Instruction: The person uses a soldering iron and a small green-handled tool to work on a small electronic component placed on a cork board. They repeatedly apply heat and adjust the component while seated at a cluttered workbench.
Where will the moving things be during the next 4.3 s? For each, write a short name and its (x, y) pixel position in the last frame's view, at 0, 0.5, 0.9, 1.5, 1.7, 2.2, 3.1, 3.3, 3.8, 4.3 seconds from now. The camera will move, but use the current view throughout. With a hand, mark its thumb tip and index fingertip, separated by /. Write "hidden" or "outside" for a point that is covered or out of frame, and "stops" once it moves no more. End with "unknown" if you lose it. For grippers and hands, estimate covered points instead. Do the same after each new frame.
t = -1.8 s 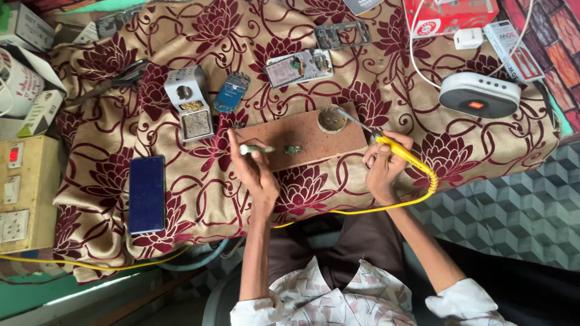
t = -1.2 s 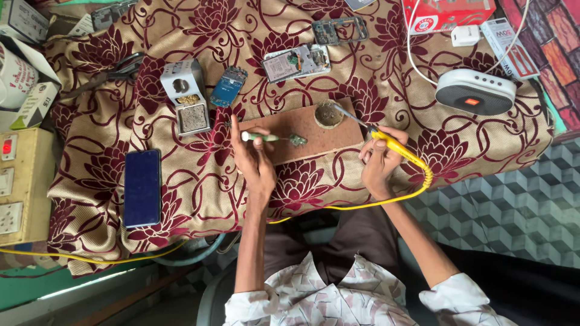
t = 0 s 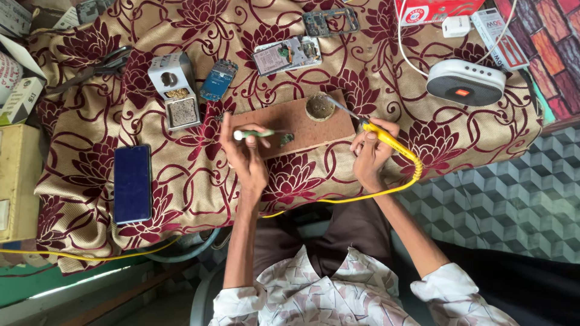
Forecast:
yellow soldering iron: (372, 129) (370, 129) (371, 129) (370, 131) (371, 128) (370, 129) (364, 131) (356, 133) (360, 128) (353, 137)
small green circuit board: (286, 139) (286, 139) (286, 139) (286, 139) (286, 139) (286, 139) (281, 136) (278, 137) stops
left hand: (249, 134)/(227, 112) (254, 137)/(235, 116) (245, 135)/(229, 116) (241, 135)/(241, 123) (237, 135)/(237, 121) (237, 138)/(239, 126) (251, 136)/(239, 112) (249, 135)/(240, 111) (245, 137)/(235, 113) (247, 138)/(237, 115)
right hand: (373, 131)/(373, 122) (373, 130)/(373, 122) (372, 132)/(372, 122) (370, 131)/(371, 123) (373, 132)/(373, 122) (372, 134)/(371, 123) (364, 132)/(366, 122) (354, 137)/(356, 127) (359, 134)/(363, 122) (357, 134)/(351, 131)

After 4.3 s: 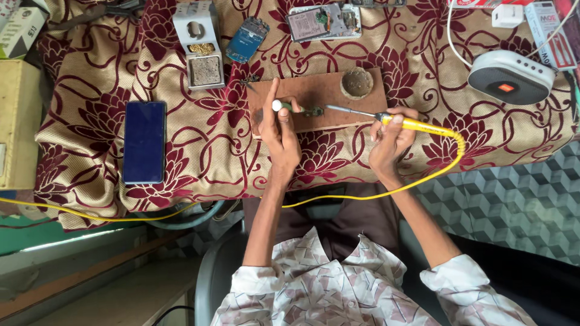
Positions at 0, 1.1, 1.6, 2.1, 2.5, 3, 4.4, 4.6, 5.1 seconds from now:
yellow soldering iron: (391, 120) (388, 123) (386, 124) (382, 134) (390, 120) (389, 122) (360, 75) (366, 69) (355, 70)
right hand: (398, 117)/(389, 113) (395, 121)/(387, 117) (391, 120)/(384, 117) (381, 131)/(380, 125) (399, 114)/(390, 113) (393, 117)/(385, 115) (343, 75)/(354, 89) (347, 67)/(356, 80) (335, 74)/(342, 75)

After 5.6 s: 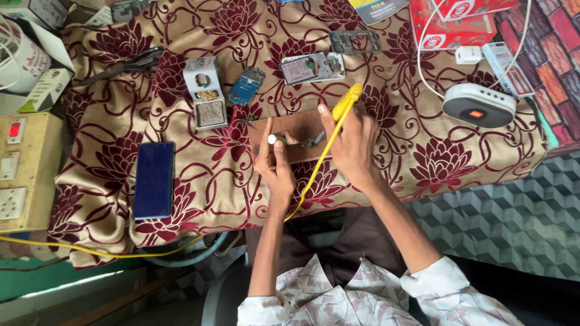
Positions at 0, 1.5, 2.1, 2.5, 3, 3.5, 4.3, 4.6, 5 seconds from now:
yellow soldering iron: (339, 111) (396, 142) (379, 152) (378, 150) (378, 152) stops
right hand: (322, 115)/(335, 113) (393, 143)/(396, 135) (386, 148)/(374, 148) (387, 146)/(374, 148) (386, 146)/(377, 150) (385, 148)/(377, 152) stops

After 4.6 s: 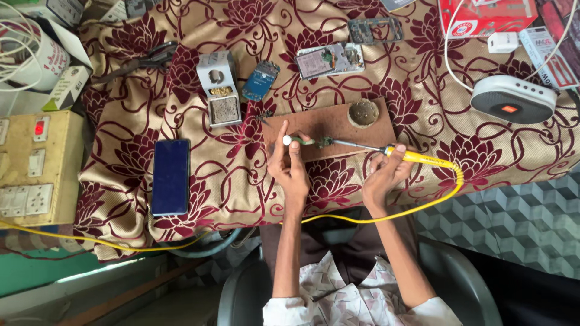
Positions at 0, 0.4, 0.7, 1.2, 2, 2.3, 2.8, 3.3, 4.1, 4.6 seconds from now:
yellow soldering iron: (395, 152) (394, 153) (383, 161) (407, 159) (401, 157) stops
green screwdriver with white cap: (298, 140) (299, 142) (299, 142) (293, 141) (309, 137) (308, 144) (300, 152) (294, 142) (300, 148) (292, 147)
left hand: (295, 141)/(285, 122) (294, 142)/(285, 122) (293, 139)/(283, 121) (286, 143)/(283, 129) (302, 140)/(303, 134) (301, 148)/(301, 141) (293, 150)/(294, 146) (288, 148)/(291, 144) (291, 150)/(292, 145) (285, 149)/(287, 142)
right hand: (403, 147)/(396, 151) (400, 148)/(393, 150) (382, 154)/(382, 158) (416, 158)/(405, 156) (410, 157)/(402, 151) stops

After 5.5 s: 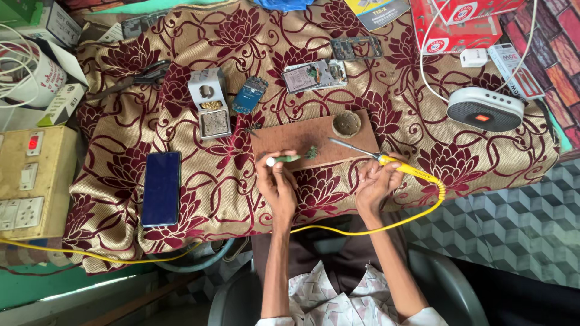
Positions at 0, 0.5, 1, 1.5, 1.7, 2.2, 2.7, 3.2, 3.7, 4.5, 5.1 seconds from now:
yellow soldering iron: (387, 160) (386, 161) (387, 161) (385, 161) (385, 160) (386, 162) (384, 162) (384, 163) (383, 163) (377, 159) (373, 155)
green screwdriver with white cap: (285, 159) (286, 156) (289, 160) (275, 161) (264, 159) (273, 155) (280, 153) (287, 156) (281, 151) (289, 153) (286, 153)
left hand: (277, 161)/(281, 155) (279, 159)/(280, 154) (280, 163)/(282, 158) (268, 163)/(268, 156) (258, 163)/(256, 153) (266, 158)/(266, 150) (274, 157)/(275, 147) (280, 158)/(283, 149) (275, 152)/(276, 143) (284, 154)/(281, 138) (281, 156)/(271, 140)
right hand: (399, 164)/(389, 155) (399, 164)/(388, 156) (399, 165)/(387, 156) (399, 164)/(388, 154) (400, 164)/(388, 154) (398, 165)/(386, 156) (398, 166)/(385, 156) (398, 167)/(384, 157) (398, 167)/(384, 156) (385, 151)/(379, 154) (382, 148)/(374, 151)

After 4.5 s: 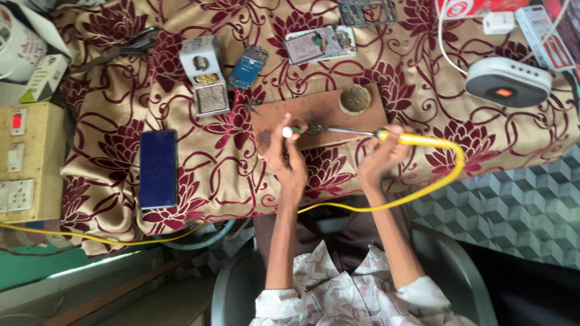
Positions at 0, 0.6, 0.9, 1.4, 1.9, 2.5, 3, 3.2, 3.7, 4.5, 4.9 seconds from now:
yellow soldering iron: (390, 136) (386, 131) (384, 133) (389, 132) (385, 132) (370, 123) (351, 99) (346, 101) (353, 97) (357, 87) (361, 92)
green screwdriver with white cap: (296, 129) (292, 130) (291, 131) (291, 131) (289, 132) (288, 132) (286, 130) (283, 129) (293, 130) (279, 128) (287, 126)
left hand: (290, 131)/(288, 113) (288, 134)/(277, 115) (287, 133)/(273, 116) (287, 132)/(273, 115) (287, 133)/(272, 116) (285, 133)/(270, 116) (282, 133)/(268, 116) (278, 132)/(266, 116) (286, 135)/(277, 118) (272, 130)/(264, 115) (282, 127)/(278, 110)
right hand: (399, 127)/(392, 129) (396, 124)/(386, 127) (393, 124)/(386, 128) (401, 125)/(391, 129) (397, 124)/(388, 128) (368, 112)/(367, 123) (339, 93)/(345, 104) (331, 98)/(342, 100) (337, 92)/(352, 110) (339, 85)/(354, 101) (344, 91)/(359, 104)

